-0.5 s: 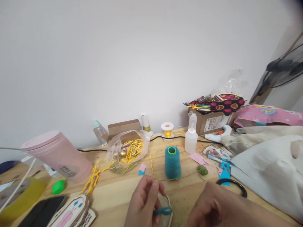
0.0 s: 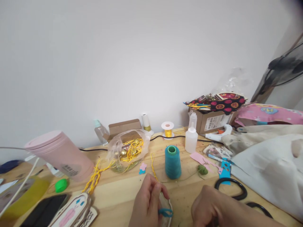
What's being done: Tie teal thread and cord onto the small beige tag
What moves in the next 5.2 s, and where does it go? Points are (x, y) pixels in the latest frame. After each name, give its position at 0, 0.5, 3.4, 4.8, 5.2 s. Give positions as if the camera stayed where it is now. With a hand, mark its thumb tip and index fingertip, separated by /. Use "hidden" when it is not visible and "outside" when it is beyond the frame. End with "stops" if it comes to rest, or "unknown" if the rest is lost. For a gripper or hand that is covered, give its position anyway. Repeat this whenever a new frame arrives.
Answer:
teal thread bundle: (165, 212) (163, 199) hidden hidden hidden
olive green cord: (159, 185) (158, 189) (168, 192) (174, 191) (177, 193)
left hand: (161, 180)/(164, 194) (161, 176)/(157, 188) unknown

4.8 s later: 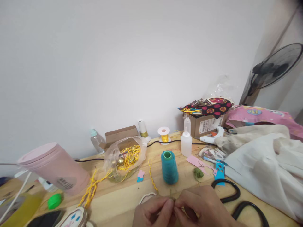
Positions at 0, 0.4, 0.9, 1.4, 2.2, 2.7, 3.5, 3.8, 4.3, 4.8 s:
teal thread bundle: hidden hidden hidden outside hidden hidden (169, 205) (166, 201) (167, 201) (170, 205)
olive green cord: (172, 197) (175, 198) (169, 196) (171, 199) (171, 198) (173, 206) (175, 202) (173, 202) (171, 198) (172, 203)
right hand: (179, 205)/(179, 213) (183, 202)/(184, 215) (177, 207)/(178, 212) (177, 209)/(175, 214) (176, 200)/(175, 207) (177, 201)/(168, 204) (183, 184)/(178, 187) (177, 206)/(176, 205) (179, 202)/(174, 197) (174, 203)/(171, 205)

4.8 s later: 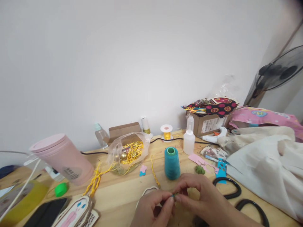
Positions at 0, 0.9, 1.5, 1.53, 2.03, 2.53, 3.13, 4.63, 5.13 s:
teal thread bundle: (172, 197) outside (164, 217) (164, 217) (170, 217) (171, 218) (166, 223) hidden hidden
olive green cord: (175, 196) (177, 204) (176, 193) (175, 192) (172, 195) (173, 194) (174, 197) hidden (175, 201)
left hand: (173, 197)/(177, 207) (178, 205)/outside (173, 197)/(174, 204) (172, 197)/(174, 203) (176, 201)/(180, 213) (173, 201)/(173, 211) (176, 203)/(178, 210) unknown
right hand: (177, 196)/(174, 198) (180, 204)/(177, 209) (182, 194)/(178, 191) (182, 193)/(178, 191) (180, 194)/(177, 202) (179, 198)/(177, 207) (176, 198)/(174, 197) (189, 172)/(180, 173) (182, 199)/(178, 206)

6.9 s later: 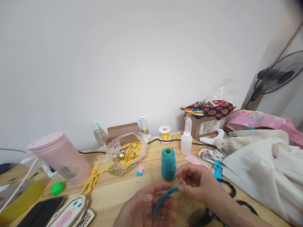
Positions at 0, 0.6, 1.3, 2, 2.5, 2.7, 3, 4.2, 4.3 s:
teal thread bundle: (163, 199) (168, 201) (172, 206) (172, 197) (173, 201) (175, 206) (170, 210) (167, 197) (168, 197)
olive green cord: (179, 187) (175, 194) (174, 191) (174, 194) (174, 197) (177, 202) (176, 203) (172, 194) (172, 195)
left hand: (156, 197)/(169, 187) (166, 201)/(170, 197) (164, 198)/(170, 203) unknown
right hand: (179, 188)/(175, 179) (173, 196)/(173, 187) (174, 195)/(172, 185) (175, 193)/(173, 188) (175, 203)/(171, 190) (175, 206)/(171, 202) (175, 205)/(173, 205) (175, 198)/(174, 196) (175, 197)/(173, 199)

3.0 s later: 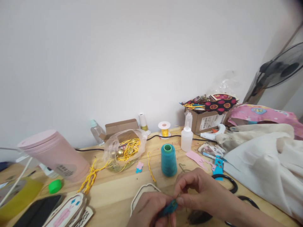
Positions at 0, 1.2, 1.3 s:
teal thread bundle: (169, 207) (166, 194) (168, 195)
olive green cord: (176, 201) (171, 191) (171, 193)
left hand: (170, 190)/(175, 218) (167, 191)/(168, 208) (168, 191)/(168, 208)
right hand: (175, 203)/(173, 202) (175, 196)/(174, 193) (175, 194)/(173, 196)

